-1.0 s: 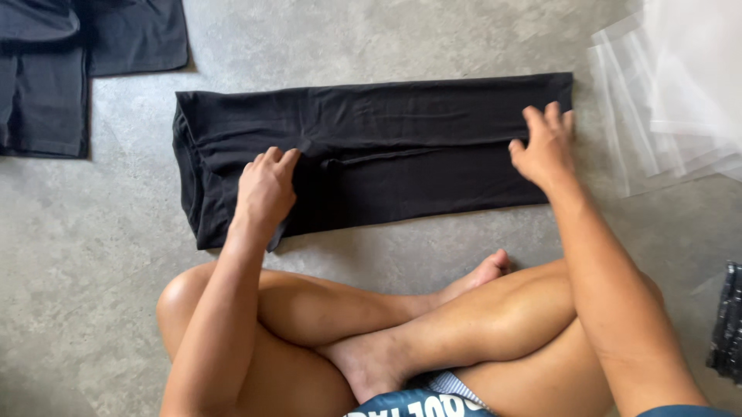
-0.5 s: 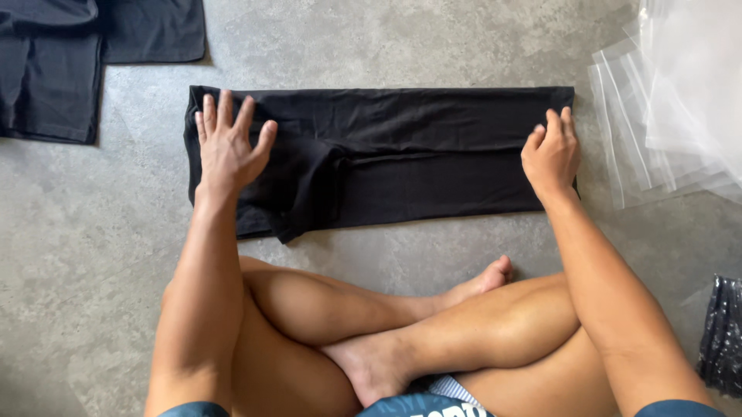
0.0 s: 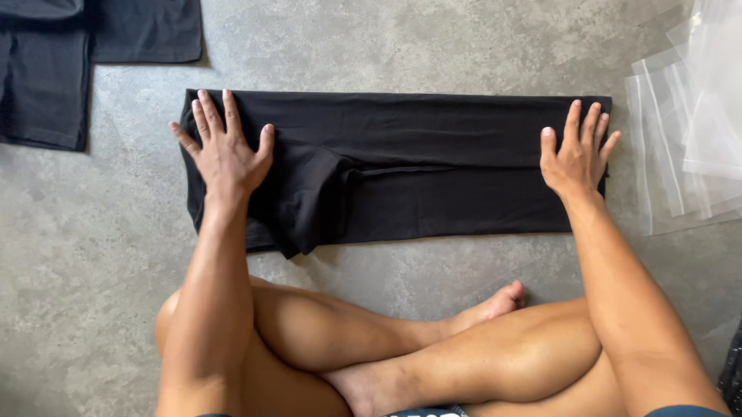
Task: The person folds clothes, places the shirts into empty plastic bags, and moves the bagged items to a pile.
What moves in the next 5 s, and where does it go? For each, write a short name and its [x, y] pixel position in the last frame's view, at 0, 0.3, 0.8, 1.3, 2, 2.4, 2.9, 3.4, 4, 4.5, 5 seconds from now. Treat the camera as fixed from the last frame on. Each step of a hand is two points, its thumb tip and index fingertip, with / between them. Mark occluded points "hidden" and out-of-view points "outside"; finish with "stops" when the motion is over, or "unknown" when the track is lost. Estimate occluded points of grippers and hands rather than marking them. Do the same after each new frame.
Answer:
black pants: [397, 168] [395, 166] [395, 179] [364, 202] [367, 189] [369, 184] [371, 178] [363, 184] [379, 172] [383, 170] [387, 181]
left hand: [272, 133]/[223, 97] [267, 129]/[238, 98] [280, 230]/[258, 219] [279, 214]/[238, 188] [269, 208]/[230, 150] [255, 189]/[252, 167] [302, 207]/[287, 171] [234, 160]/[238, 165] [227, 147]/[229, 155] [237, 151]/[229, 156] [234, 165]/[218, 154]
right hand: [550, 139]/[580, 108] [526, 145]/[555, 108] [293, 252]/[285, 247] [277, 170]/[280, 171] [322, 175]/[308, 162] [315, 163]/[302, 155] [315, 152]/[304, 150] [312, 150]/[306, 148] [336, 130]/[348, 121] [337, 121]/[348, 92] [336, 185]/[330, 174]

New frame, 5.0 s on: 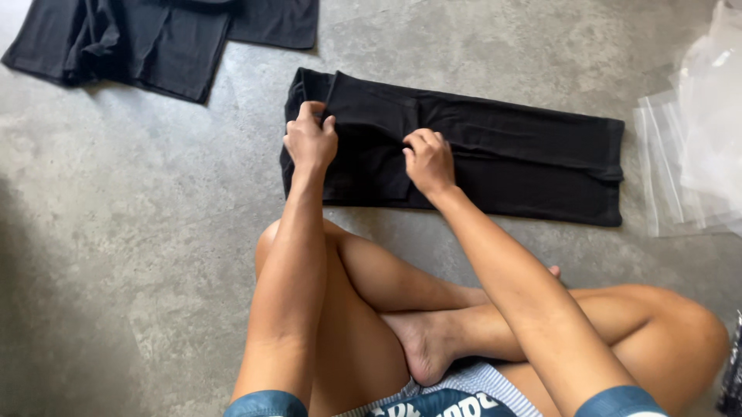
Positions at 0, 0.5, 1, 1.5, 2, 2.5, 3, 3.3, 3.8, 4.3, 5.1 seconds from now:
black pants: [453, 153] [453, 151] [455, 151] [462, 150] [447, 149] [445, 149] [442, 150] [445, 151] [448, 147] [441, 147] [430, 153]
left hand: [332, 123]/[321, 113] [376, 209]/[358, 163] [381, 196]/[370, 158] [397, 173]/[381, 127] [375, 177]/[352, 133] [376, 158]/[351, 135] [362, 142]/[334, 115] [358, 139]/[336, 110] [344, 119]/[318, 93] [403, 154]/[387, 115] [392, 217]/[371, 172]
right hand: [405, 157]/[402, 146] [503, 188]/[521, 161] [597, 171]/[610, 175] [594, 163]/[617, 167] [630, 158]/[650, 158] [509, 134]/[528, 110] [540, 142]/[554, 117] [596, 145]/[613, 129] [612, 111]/[614, 117] [547, 146]/[566, 128] [578, 176]/[602, 180]

